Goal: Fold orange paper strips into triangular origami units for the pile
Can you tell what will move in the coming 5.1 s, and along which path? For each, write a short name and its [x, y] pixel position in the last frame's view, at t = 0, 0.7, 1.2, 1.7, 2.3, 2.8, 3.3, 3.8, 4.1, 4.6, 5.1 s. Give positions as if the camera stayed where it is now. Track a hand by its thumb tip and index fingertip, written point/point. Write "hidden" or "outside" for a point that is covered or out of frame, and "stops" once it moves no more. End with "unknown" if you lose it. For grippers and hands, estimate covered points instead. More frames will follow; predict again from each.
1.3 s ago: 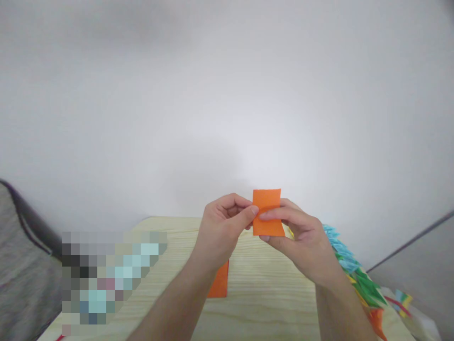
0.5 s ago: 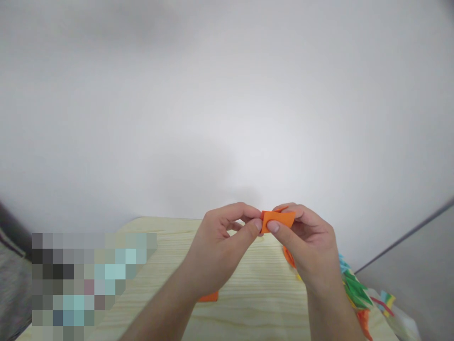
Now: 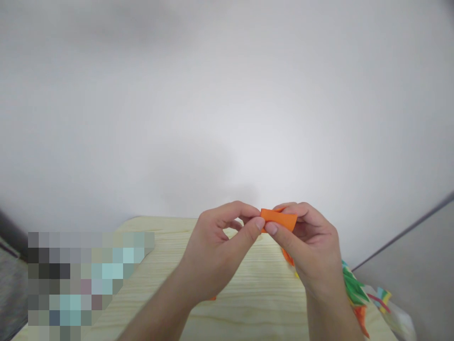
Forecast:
small orange origami paper: [278, 221] [271, 227] [261, 227] [260, 230] [261, 224] [261, 222] [260, 222] [260, 228] [261, 228] [266, 221] [271, 215]
left hand: [264, 222]/[271, 222] [257, 221]/[264, 224] [253, 219]/[251, 224] [253, 223]/[252, 228] [251, 216]/[252, 214] [254, 216]/[258, 214] [254, 214]/[256, 215] [255, 220]/[257, 219] [256, 221]/[256, 227] [258, 223]/[256, 230] [256, 222]/[253, 231]
right hand: [268, 225]/[280, 220] [270, 221]/[271, 224] [268, 216]/[266, 217] [264, 223]/[264, 226] [269, 223]/[266, 223] [269, 223]/[266, 223] [269, 223]/[264, 222] [271, 224]/[269, 224] [272, 222]/[269, 223] [276, 218]/[275, 218] [279, 214]/[280, 210]

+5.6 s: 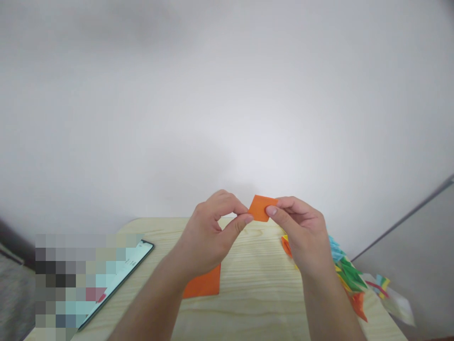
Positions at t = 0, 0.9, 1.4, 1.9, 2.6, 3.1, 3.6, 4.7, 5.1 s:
small orange origami paper: [262, 208] [262, 202] [263, 207] [245, 316] outside outside outside [245, 340] [247, 340]
left hand: [252, 218]/[249, 224] [252, 213]/[254, 214] [249, 226]/[249, 206] [239, 316]/[244, 290] outside/[252, 322] outside outside outside outside
right hand: [269, 208]/[271, 208] [270, 211]/[272, 205] [272, 214]/[267, 212] [252, 321]/[244, 325] outside outside outside outside outside/[259, 340]

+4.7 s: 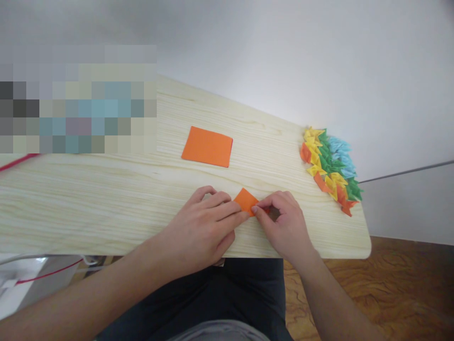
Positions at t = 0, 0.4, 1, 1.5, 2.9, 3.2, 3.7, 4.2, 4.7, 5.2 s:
small orange origami paper: [246, 202] [248, 202] [246, 208] [246, 208] [244, 213] [246, 219] [248, 216] stops
left hand: [235, 226]/[249, 220] [239, 227]/[250, 222] [245, 238]/[254, 226] [245, 239]/[255, 226] [248, 255]/[260, 233] [232, 243]/[249, 234] [240, 233]/[243, 232] [241, 221]/[237, 222] stops
right hand: [256, 208]/[259, 212] [257, 209]/[259, 205] [259, 210]/[257, 207] [259, 208]/[262, 210] [256, 215]/[257, 208] [255, 217]/[255, 210] [253, 223]/[255, 208] [252, 224]/[251, 224] stops

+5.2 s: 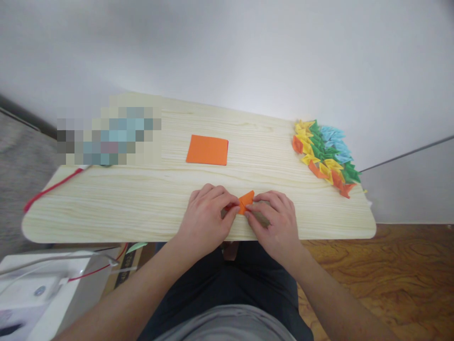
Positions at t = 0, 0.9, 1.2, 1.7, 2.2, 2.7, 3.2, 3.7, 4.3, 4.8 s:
small orange origami paper: [245, 202] [244, 202] [244, 203] [241, 205] [251, 153] [303, 9] [277, 3] outside outside outside
left hand: [238, 207]/[238, 208] [235, 208]/[240, 200] [236, 209]/[241, 201] [236, 210]/[240, 199] [260, 160]/[256, 157] outside [268, 30]/[277, 11] outside unknown
right hand: [249, 212]/[248, 210] [249, 213]/[245, 210] [250, 209]/[257, 188] [248, 210]/[246, 192] [258, 151]/[259, 163] outside/[306, 9] outside outside outside outside

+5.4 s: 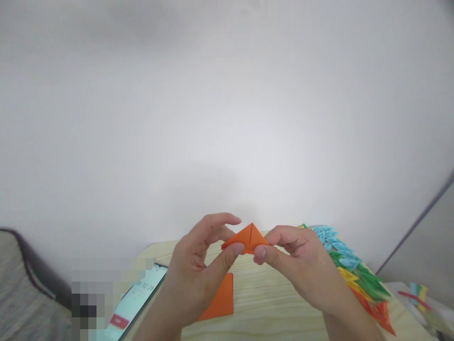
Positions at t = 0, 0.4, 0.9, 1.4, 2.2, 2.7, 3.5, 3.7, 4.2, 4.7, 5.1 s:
small orange origami paper: [250, 240] [256, 241] [253, 234] [254, 230] [254, 234] [251, 234] [249, 227] [251, 228] stops
left hand: [238, 245]/[236, 223] [242, 247]/[244, 237] [237, 242]/[232, 261] [240, 240]/[240, 253] [242, 236]/[245, 237] [246, 238]/[243, 225] [247, 236]/[238, 239] [248, 239]/[239, 240] [248, 241]/[239, 243] [246, 237]/[238, 234] [245, 238]/[239, 226]
right hand: [256, 249]/[258, 261] [255, 247]/[254, 259] [261, 240]/[259, 255] [268, 227]/[262, 242] [256, 242]/[256, 239] [262, 238]/[259, 239] [264, 237]/[266, 238] [263, 237]/[270, 240] [264, 237]/[271, 241] [267, 234]/[274, 225] [267, 236]/[272, 225]

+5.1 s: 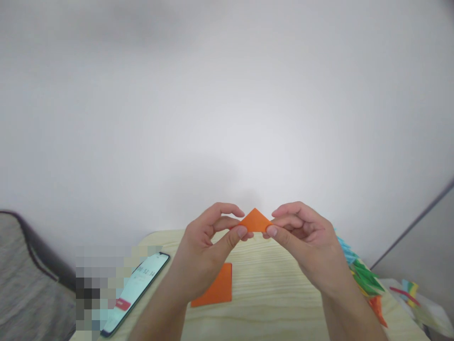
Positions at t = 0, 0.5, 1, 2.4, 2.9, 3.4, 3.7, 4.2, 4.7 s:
small orange origami paper: [255, 222] [262, 223] [257, 223] [262, 222] [266, 221] [258, 215] [257, 223] [249, 235] [249, 237]
left hand: [247, 228]/[241, 216] [248, 230]/[249, 232] [248, 231]/[244, 248] [254, 231]/[253, 236] [251, 229]/[248, 241] [242, 222]/[241, 235] [246, 227]/[245, 232] [244, 219]/[246, 220] [244, 220]/[246, 225]
right hand: [269, 227]/[274, 216] [263, 228]/[264, 214] [265, 230]/[264, 217] [262, 228]/[261, 236] [260, 230]/[260, 234] [266, 223]/[265, 232] [268, 223]/[268, 236] [252, 245]/[257, 237] [255, 243]/[256, 237]

